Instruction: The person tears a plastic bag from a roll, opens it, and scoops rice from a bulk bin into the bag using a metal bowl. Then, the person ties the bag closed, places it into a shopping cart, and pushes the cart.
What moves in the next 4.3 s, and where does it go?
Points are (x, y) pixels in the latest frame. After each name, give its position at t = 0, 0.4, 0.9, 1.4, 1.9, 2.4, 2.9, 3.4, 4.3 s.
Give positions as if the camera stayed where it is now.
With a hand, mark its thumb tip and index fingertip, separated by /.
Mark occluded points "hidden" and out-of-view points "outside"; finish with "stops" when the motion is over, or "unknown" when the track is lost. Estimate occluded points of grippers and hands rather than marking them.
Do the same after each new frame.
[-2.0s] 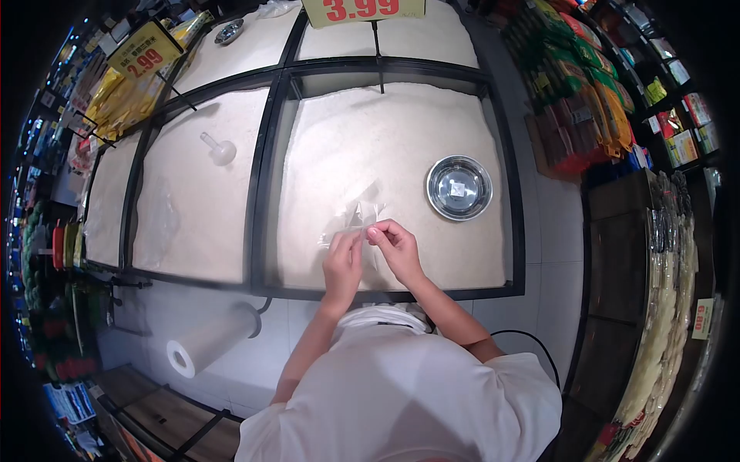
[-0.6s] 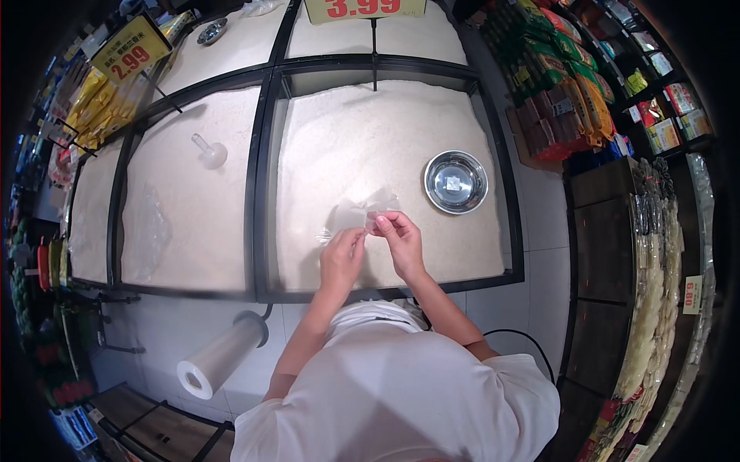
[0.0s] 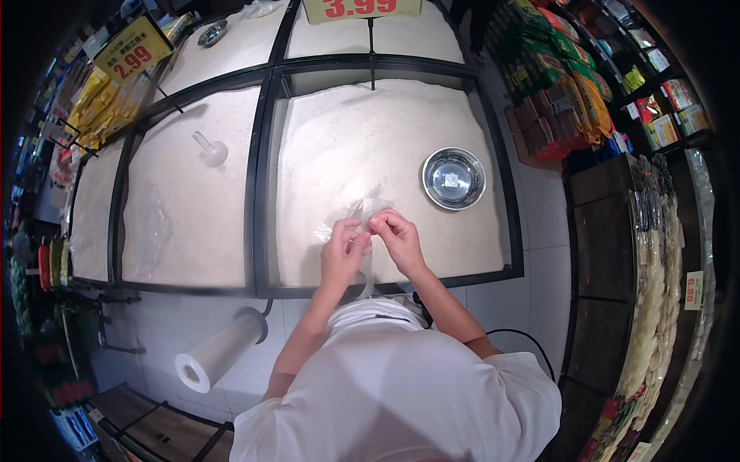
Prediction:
clear plastic bag: (358, 219) (361, 223) (361, 230) (358, 245) (374, 229) (358, 236) (354, 227) (351, 232) (321, 234)
left hand: (368, 235)/(362, 231) (363, 233)/(362, 229) (331, 220)/(336, 223) (318, 220)/(325, 219) (356, 242)/(348, 232) (319, 238)/(325, 231) (305, 232)/(316, 224) (312, 246)/(309, 236) (321, 267)/(294, 245)
right hand: (370, 223)/(368, 226) (370, 230)/(370, 232) (387, 217)/(390, 219) (371, 231)/(363, 226) (393, 204)/(390, 199) (388, 227)/(389, 219) (395, 210)/(386, 204) (389, 193)/(391, 201) (453, 193)/(446, 197)

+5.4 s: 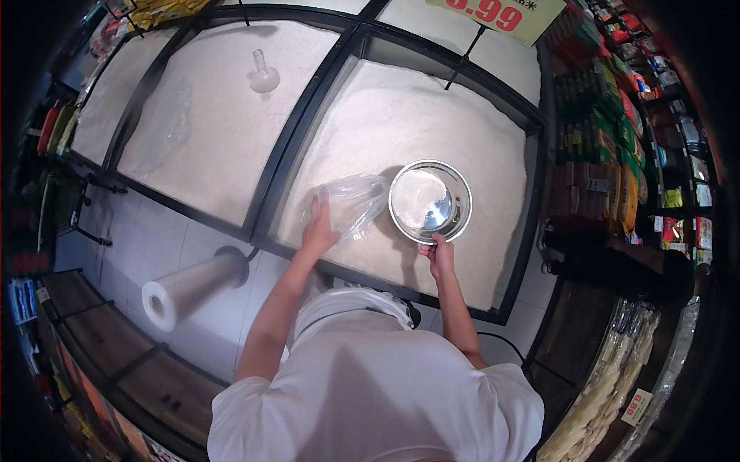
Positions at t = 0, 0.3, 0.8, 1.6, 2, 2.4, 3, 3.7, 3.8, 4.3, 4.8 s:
metal bowl: (430, 202) (418, 189) (368, 193) (422, 214) (431, 218) (399, 202) (433, 206) (481, 238) stops
left hand: (336, 235)/(323, 193) (359, 228)/(348, 182) (354, 223)/(330, 184) (345, 233)/(317, 195) (346, 235)/(317, 196) (349, 235)/(320, 196) (348, 233)/(318, 196) (344, 227)/(319, 195) (343, 224)/(318, 194) (342, 211)/(317, 188) (319, 201)/(318, 186)
right hand: (435, 235)/(428, 235) (426, 223)/(418, 224) (392, 228)/(409, 201) (429, 245)/(451, 227) (432, 243)/(427, 241) (411, 232)/(421, 218) (439, 239)/(454, 227) (385, 208)/(385, 212) (373, 207)/(373, 210) (412, 200)/(413, 199) (399, 219)/(399, 205)

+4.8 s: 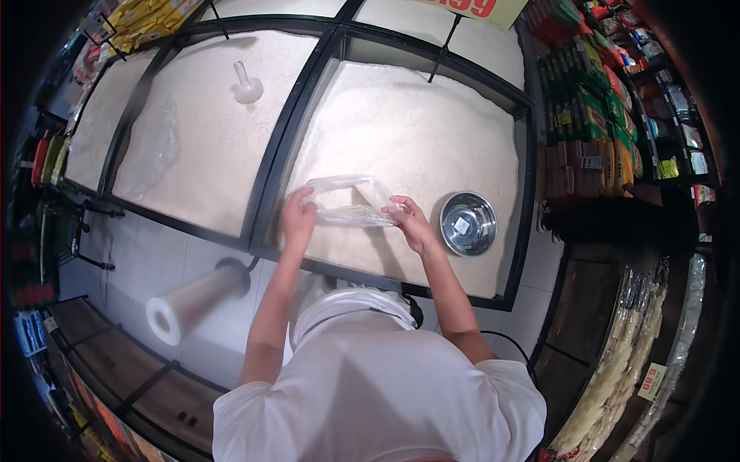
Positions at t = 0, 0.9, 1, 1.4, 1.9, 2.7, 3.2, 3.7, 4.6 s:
clear plastic bag: (351, 202) (361, 200) (363, 201) (369, 195) (367, 224) (445, 195) (372, 221) (382, 244) (376, 214)
left hand: (311, 204)/(310, 190) (297, 187)/(294, 179) (292, 182)/(288, 174) (293, 180)/(293, 180) (375, 200)/(376, 196) (382, 229)/(363, 177) (385, 231)/(381, 200) (375, 218)/(379, 219) (375, 231)/(374, 206)
right hand: (393, 214)/(391, 201) (429, 179)/(424, 177) (433, 179)/(429, 174) (437, 181)/(438, 174) (367, 199)/(365, 186) (405, 188)/(395, 192) (357, 233)/(360, 216) (405, 183)/(398, 192) (373, 227)/(378, 220)

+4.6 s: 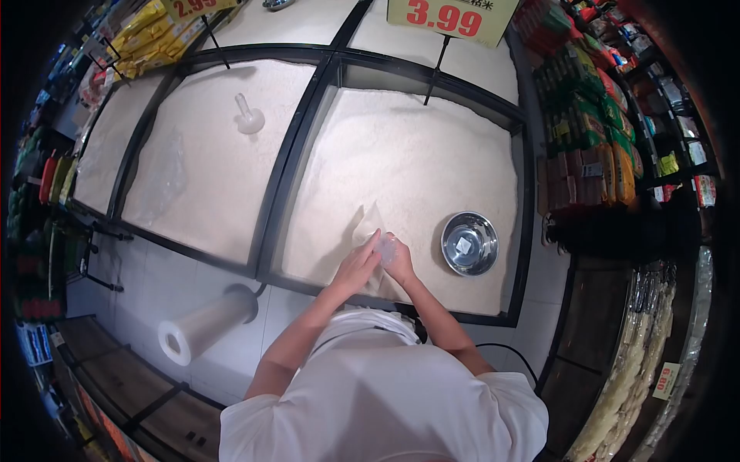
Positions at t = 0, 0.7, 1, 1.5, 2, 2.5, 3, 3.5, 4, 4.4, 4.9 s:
clear plastic bag: (376, 240) (377, 253) (378, 257) (378, 254) (363, 252) (371, 251) (386, 246) (392, 254) (249, 404) (196, 427) (129, 378)
left hand: (375, 257)/(374, 233) (370, 265)/(370, 258) (371, 270)/(378, 261) (376, 270)/(382, 262) (365, 247)/(365, 247) (376, 252)/(379, 248) (381, 242)/(383, 233) (385, 270)/(384, 257) (253, 409)/(246, 402) (191, 416)/(184, 415) (126, 371)/(120, 366)
right hand: (374, 252)/(379, 246) (374, 262)/(373, 253) (380, 255)/(375, 251) (373, 250)/(370, 245) (373, 271)/(368, 261) (377, 252)/(376, 242) (381, 237)/(381, 228) (389, 255)/(387, 248) (253, 401)/(251, 394) (193, 421)/(187, 413) (133, 370)/(126, 362)

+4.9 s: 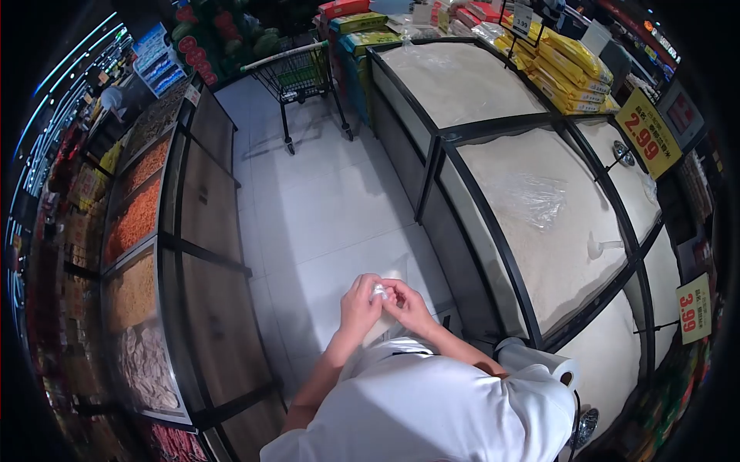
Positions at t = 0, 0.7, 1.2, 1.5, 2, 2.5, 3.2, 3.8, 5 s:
clear plastic bag: (379, 310) (325, 153) (308, 91) (304, 55) (275, 14) (282, 47) (294, 80) (319, 157) (319, 157)
shopping cart with green trim: (295, 76) (295, 76) (295, 76) (295, 76) (295, 76) (295, 76) (308, 76) (303, 76) (308, 85)
left hand: (377, 294)/(377, 281) (321, 138)/(326, 139) (309, 77)/(310, 79) (303, 49)/(303, 51) (271, 4)/(272, 6) (280, 43)/(279, 45) (292, 81)/(292, 82) (271, 51)/(269, 55) (284, 66)/(283, 74)
right hand: (382, 302)/(381, 283) (330, 148)/(329, 143) (315, 89)/(316, 86) (308, 55)/(310, 51) (319, 34)/(319, 34) (302, 34)/(303, 33) (309, 40)/(308, 40) (302, 41)/(305, 43) (321, 55)/(326, 58)

